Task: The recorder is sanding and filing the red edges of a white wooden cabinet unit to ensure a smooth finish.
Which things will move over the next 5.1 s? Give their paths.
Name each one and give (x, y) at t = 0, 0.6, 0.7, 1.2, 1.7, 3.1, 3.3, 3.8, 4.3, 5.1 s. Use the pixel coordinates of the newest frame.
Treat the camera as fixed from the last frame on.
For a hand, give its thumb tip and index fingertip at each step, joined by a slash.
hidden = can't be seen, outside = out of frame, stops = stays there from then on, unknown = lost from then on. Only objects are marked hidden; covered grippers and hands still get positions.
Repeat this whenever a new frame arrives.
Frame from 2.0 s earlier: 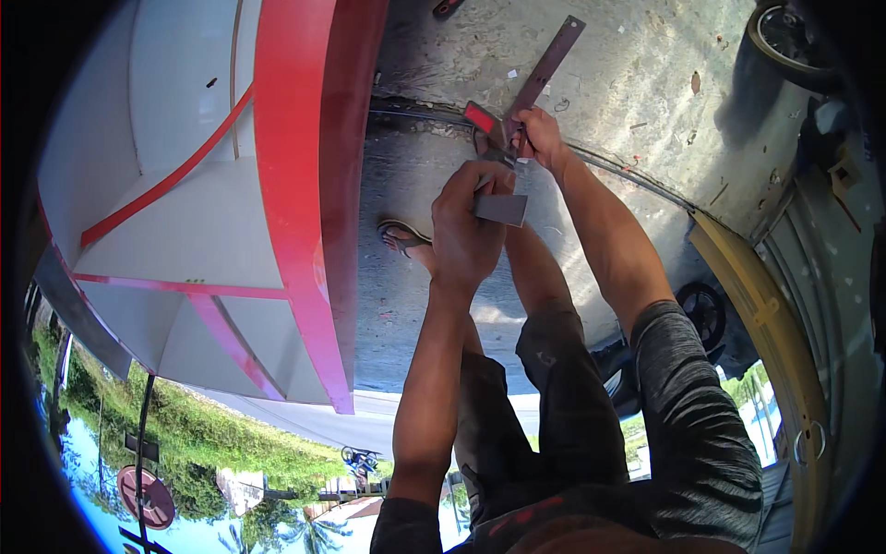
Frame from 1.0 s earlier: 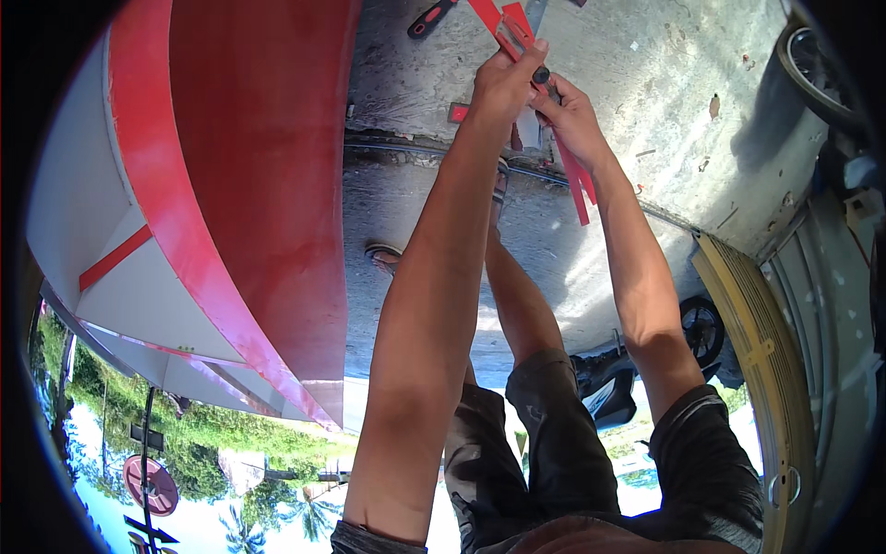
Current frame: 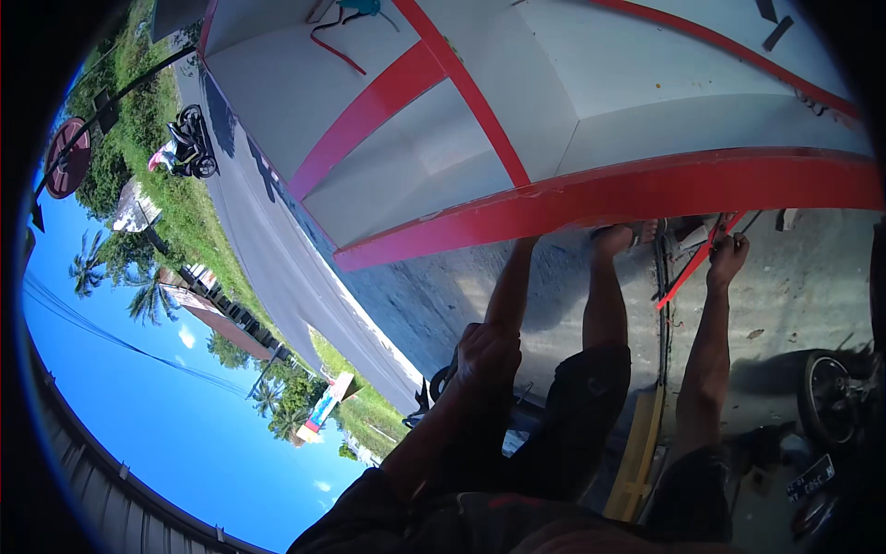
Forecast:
metal file with red and black handle: (741, 233) (663, 442) (672, 435) (447, 245) (356, 199) (281, 178) (284, 178) (287, 173) (289, 170) (292, 166)
left hand: (515, 334)/(512, 335) (421, 125)/(397, 103) (429, 122)/(408, 101) (436, 128)/(413, 106) (384, 154)/(375, 137) (366, 180)/(349, 152) (377, 182)/(361, 152) (380, 184)/(359, 154) (380, 181)/(362, 150) (380, 185)/(370, 153)
right hand: (738, 235)/(739, 235) (658, 422)/(658, 424) (659, 421)/(665, 417) (547, 296)/(574, 267) (459, 254)/(454, 212) (342, 195)/(342, 166) (343, 200)/(343, 171) (353, 190)/(352, 163) (357, 185)/(356, 157) (357, 178)/(359, 151)

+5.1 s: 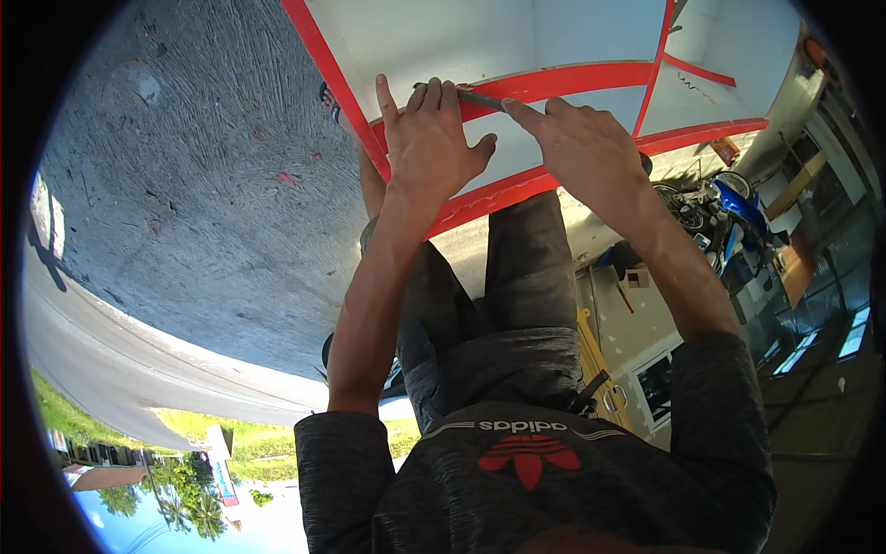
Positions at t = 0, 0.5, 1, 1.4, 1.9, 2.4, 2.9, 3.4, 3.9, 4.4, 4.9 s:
metal file with red and black handle: (490, 102) (497, 94) (508, 89) (505, 98) (524, 87) (537, 90) (537, 77) (537, 72) (552, 72) (558, 68) (561, 66)
left hand: (482, 133)/(447, 94) (493, 131)/(457, 87) (506, 126)/(469, 87) (506, 131)/(464, 91) (524, 132)/(480, 82) (543, 129)/(499, 77) (539, 121)/(497, 70) (543, 116)/(494, 65) (559, 116)/(511, 65) (566, 114)/(518, 56) (573, 104)/(521, 53)
right hand: (552, 131)/(515, 97) (554, 124)/(517, 92) (565, 119)/(534, 89) (566, 124)/(528, 91) (577, 116)/(553, 89) (591, 119)/(567, 91) (586, 109)/(561, 82) (590, 96)/(562, 71) (600, 98)/(581, 73) (606, 98)/(587, 71) (608, 95)/(590, 71)

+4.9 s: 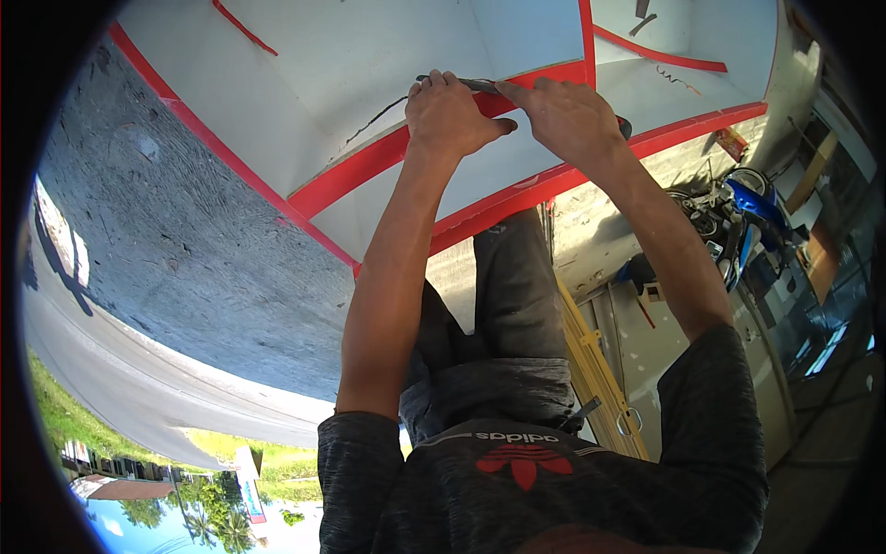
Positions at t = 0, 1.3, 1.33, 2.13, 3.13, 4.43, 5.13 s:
metal file with red and black handle: (487, 87) (517, 75) (517, 74) (527, 84) (536, 70) (566, 75) (562, 60)
left hand: (508, 126)/(449, 83) (537, 124)/(482, 76) (535, 120)/(481, 75) (544, 129)/(492, 84) (546, 111)/(491, 64) (566, 110)/(514, 67) (576, 103)/(527, 63)
right hand: (542, 107)/(519, 86) (570, 95)/(548, 77) (567, 91)/(543, 72) (576, 103)/(562, 86) (580, 87)/(563, 73) (606, 93)/(590, 79) (601, 80)/(587, 65)

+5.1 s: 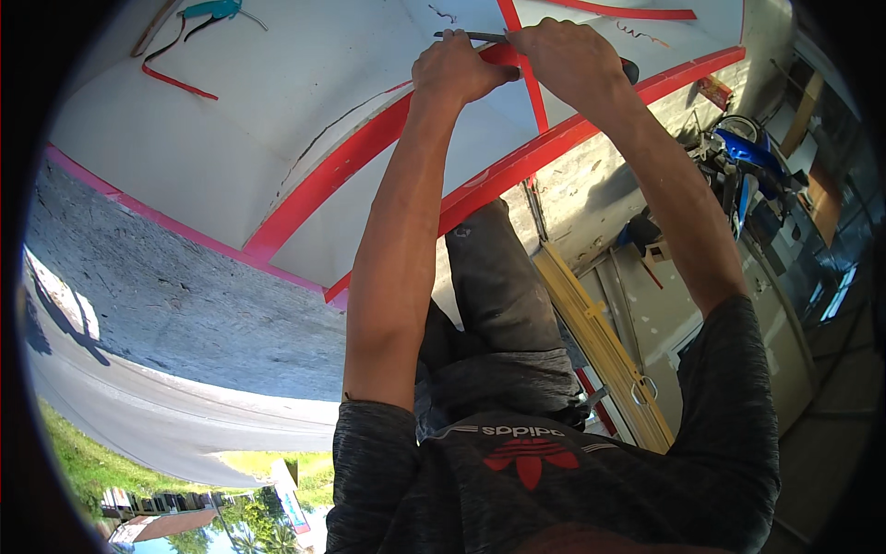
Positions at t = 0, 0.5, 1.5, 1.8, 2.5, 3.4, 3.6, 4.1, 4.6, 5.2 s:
metal file with red and black handle: (498, 39) (520, 18) (345, 218) (330, 224) (318, 226) (305, 227) (301, 205) (303, 223) (298, 228) (286, 225)
left hand: (523, 83)/(465, 49) (487, 98)/(441, 49) (325, 126)/(327, 135) (328, 133)/(321, 156) (323, 144)/(319, 159) (318, 148)/(312, 164) (319, 130)/(315, 149) (316, 148)/(317, 157) (311, 154)/(308, 160) (304, 156)/(292, 167)
right hand: (544, 53)/(525, 39) (547, 45)/(545, 26) (327, 254)/(342, 210) (309, 262)/(317, 217) (304, 264)/(308, 226) (291, 262)/(299, 220) (282, 241)/(290, 204) (288, 264)/(291, 225) (287, 269)/(290, 227) (272, 273)/(272, 233)

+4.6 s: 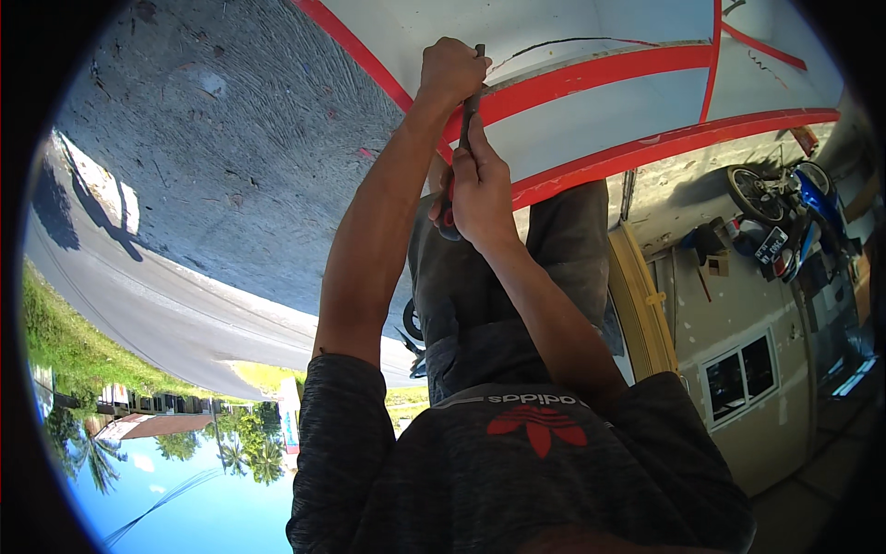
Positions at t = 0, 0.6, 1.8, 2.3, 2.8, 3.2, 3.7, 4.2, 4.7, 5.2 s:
metal file with red and black handle: (467, 127) (450, 122) (442, 132) (433, 133) (615, 149) (679, 201) (705, 172) (754, 143) (683, 135) (676, 121)
left hand: (491, 65)/(480, 71) (475, 66)/(455, 73) (445, 73)/(440, 70) (443, 70)/(436, 70) (417, 120)/(420, 120) outside (572, 64)/(574, 27) (512, 82)/(494, 56) (425, 116)/(417, 90) (432, 119)/(416, 100)
right hand: (465, 159)/(469, 122) (445, 159)/(447, 121) (438, 150)/(435, 123) (437, 145)/(439, 110) (607, 178)/(620, 140) (666, 212)/(682, 193) (687, 196)/(702, 171) (740, 180)/(754, 153) (684, 183)/(696, 146) (677, 173)/(687, 135)

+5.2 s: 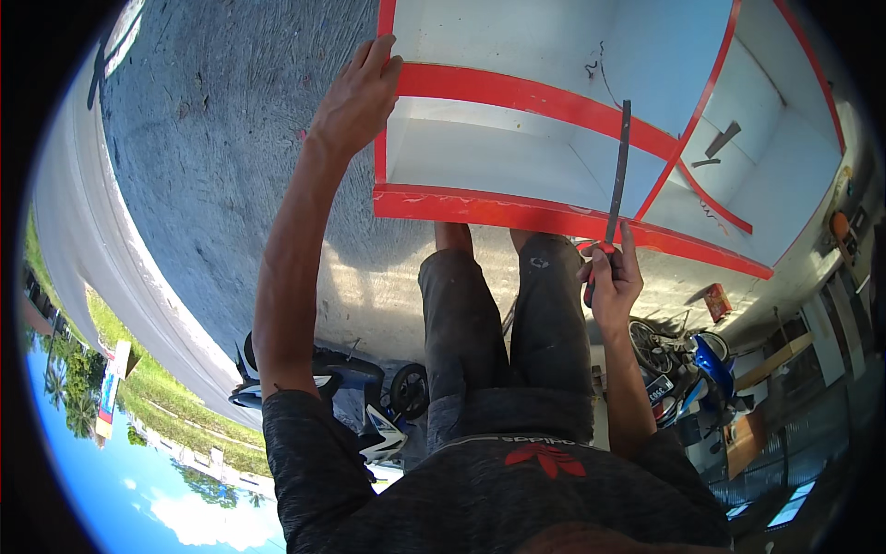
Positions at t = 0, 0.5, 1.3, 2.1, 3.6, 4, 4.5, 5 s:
metal file with red and black handle: (616, 201) (609, 176) (513, 66) (429, 44) (431, 51) (429, 50) (422, 49) (456, 57)
left hand: (392, 90)/(394, 60) (396, 102)/(392, 79) (537, 76)/(495, 67) (497, 43)/(447, 51) (488, 44)/(438, 53) (479, 48)/(435, 55) (474, 44)/(433, 48) (505, 63)/(442, 82)
right hand: (598, 252)/(622, 220) (604, 239)/(606, 205) (553, 76)/(522, 70) (442, 36)/(424, 40) (431, 54)/(414, 53) (439, 46)/(426, 42) (425, 48)/(410, 48) (484, 44)/(461, 36)

